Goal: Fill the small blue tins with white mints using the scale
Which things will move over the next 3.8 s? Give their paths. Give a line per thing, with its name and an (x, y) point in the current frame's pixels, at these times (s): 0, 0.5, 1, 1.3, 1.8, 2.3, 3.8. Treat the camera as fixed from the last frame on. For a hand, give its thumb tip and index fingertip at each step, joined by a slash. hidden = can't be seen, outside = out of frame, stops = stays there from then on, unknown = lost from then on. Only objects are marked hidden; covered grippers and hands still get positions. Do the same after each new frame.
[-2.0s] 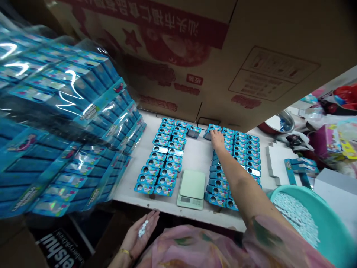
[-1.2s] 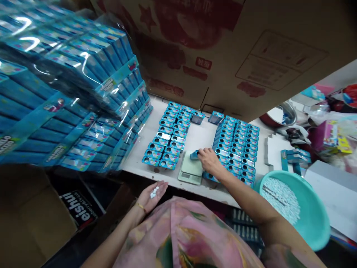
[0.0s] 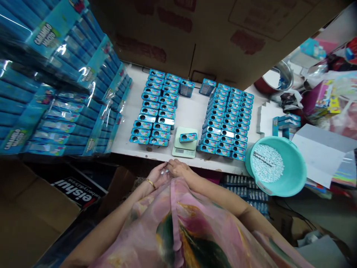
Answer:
handful of white mints: (164, 172) (163, 160) (171, 151) (174, 150) (162, 157) (166, 170) (166, 170)
left hand: (168, 163)/(172, 163) (164, 154)/(168, 151) (174, 142)/(178, 140) (175, 144)/(177, 140) (164, 152)/(167, 149) (168, 162)/(170, 162) (168, 162)/(172, 161)
right hand: (168, 173)/(166, 170) (193, 139)/(190, 131) (178, 152)/(173, 149) (188, 148)/(182, 142) (193, 145)/(190, 135) (170, 171)/(167, 167) (172, 169)/(169, 164)

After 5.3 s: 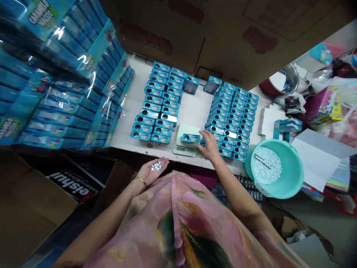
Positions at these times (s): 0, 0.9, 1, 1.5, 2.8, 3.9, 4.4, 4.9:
small blue tin: (191, 138) (189, 91) stops
small blue tin: (213, 84) (213, 84) (213, 82) (210, 90) (188, 137) stops
handful of white mints: (157, 166) (139, 165) (137, 168) (143, 166) (162, 172) (169, 169) (165, 160) (172, 152)
left hand: (158, 161)/(163, 156) (139, 159)/(144, 156) (137, 162)/(141, 158) (144, 160)/(148, 156) (167, 162)/(172, 161) (174, 162)/(176, 162) (166, 154)/(170, 152) (175, 139)/(179, 137)
right hand: (197, 144)/(199, 132) (194, 94)/(194, 87) (200, 86)/(202, 80) (214, 93)/(217, 84) (166, 174)/(165, 172) (171, 171)/(169, 169) (192, 142)/(192, 133) (178, 153)/(172, 150)

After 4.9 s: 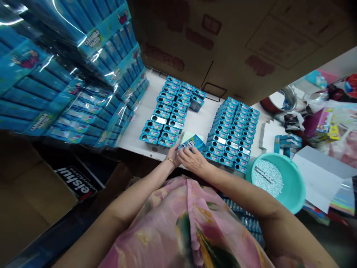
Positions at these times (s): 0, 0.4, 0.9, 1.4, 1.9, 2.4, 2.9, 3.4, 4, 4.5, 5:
small blue tin: (193, 144) (196, 145) (199, 145) (196, 143) (196, 143) (196, 143) (196, 143) (196, 143) (193, 143) (194, 143) (195, 110)
handful of white mints: (176, 156) (182, 150) (183, 151) (168, 166) (167, 175) (169, 173) (176, 158) (164, 164) (155, 168) (157, 167) (147, 169)
left hand: (180, 144)/(185, 143) (186, 143)/(190, 143) (185, 144)/(187, 141) (170, 160)/(174, 157) (172, 168)/(175, 166) (173, 167)/(175, 165) (178, 152)/(183, 149) (166, 159)/(170, 154) (157, 163)/(161, 158) (159, 161)/(163, 157) (149, 164)/(153, 157)
right hand: (183, 157)/(178, 153) (187, 157)/(184, 154) (203, 150)/(199, 142) (190, 156)/(188, 148) (171, 177)/(171, 175) (174, 174)/(172, 173) (192, 144)/(188, 142) (205, 147)/(200, 145) (198, 147)/(189, 142) (199, 147)/(193, 140) (199, 114)/(200, 108)

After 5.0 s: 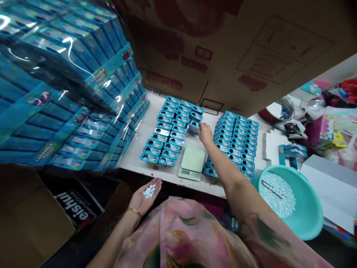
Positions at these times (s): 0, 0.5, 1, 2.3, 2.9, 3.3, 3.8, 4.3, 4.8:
small blue tin: (211, 172) (210, 172) (195, 168) (194, 161) stops
handful of white mints: (149, 191) (154, 190) (156, 194) (154, 197) (154, 195) (168, 191) (175, 188) (172, 182) (173, 196)
left hand: (150, 185)/(155, 178) (157, 183)/(161, 176) (158, 186)/(162, 182) (153, 189)/(158, 184) (154, 187)/(159, 182) (171, 183)/(174, 181) (178, 180)/(180, 178) (176, 175)/(181, 171) (178, 188)/(182, 187)
right hand: (199, 131)/(199, 124) (214, 175)/(211, 170) (205, 171)/(200, 169) (208, 169)/(212, 158) (200, 167)/(202, 156) (172, 194)/(169, 188) (181, 187)/(178, 184) (194, 162)/(190, 160) (177, 201)/(175, 200)

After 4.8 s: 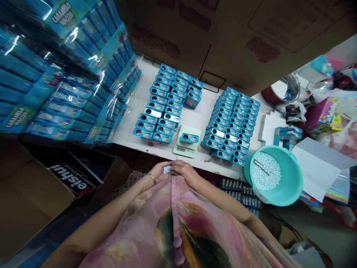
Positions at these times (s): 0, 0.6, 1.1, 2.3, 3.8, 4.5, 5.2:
small blue tin: (189, 138) (189, 138) (187, 137) (191, 104) stops
small blue tin: (213, 144) (213, 144) (213, 144) (209, 142) (192, 137) stops
handful of white mints: (167, 170) (164, 168) (159, 167) (158, 162) (165, 170) stops
left hand: (172, 163)/(176, 162) (168, 162)/(173, 159) (161, 159)/(165, 158) (160, 156)/(163, 154) (169, 163)/(171, 162) (169, 162)/(175, 160) (167, 159)/(172, 158)
right hand: (170, 173)/(168, 173) (187, 147)/(184, 147) (192, 140)/(191, 131) (210, 148)/(209, 148) (169, 170)/(168, 168) (185, 149)/(182, 148) (168, 170)/(164, 166)

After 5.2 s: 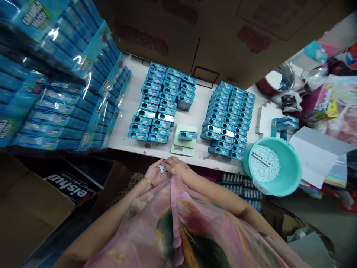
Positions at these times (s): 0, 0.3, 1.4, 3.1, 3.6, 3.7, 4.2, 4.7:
small blue tin: (187, 136) (187, 136) (187, 136) (187, 136) (187, 136) (187, 136) (187, 136) (187, 122)
handful of white mints: (162, 169) (163, 170) (160, 170) hidden (163, 169) (162, 169) (155, 166) (145, 167)
right hand: (166, 171)/(162, 166) (167, 172)/(165, 169) (165, 171)/(162, 169) (170, 170)/(167, 165) (184, 141)/(182, 140) (188, 137)/(185, 134) (195, 144)/(195, 132) (191, 126)/(191, 119)

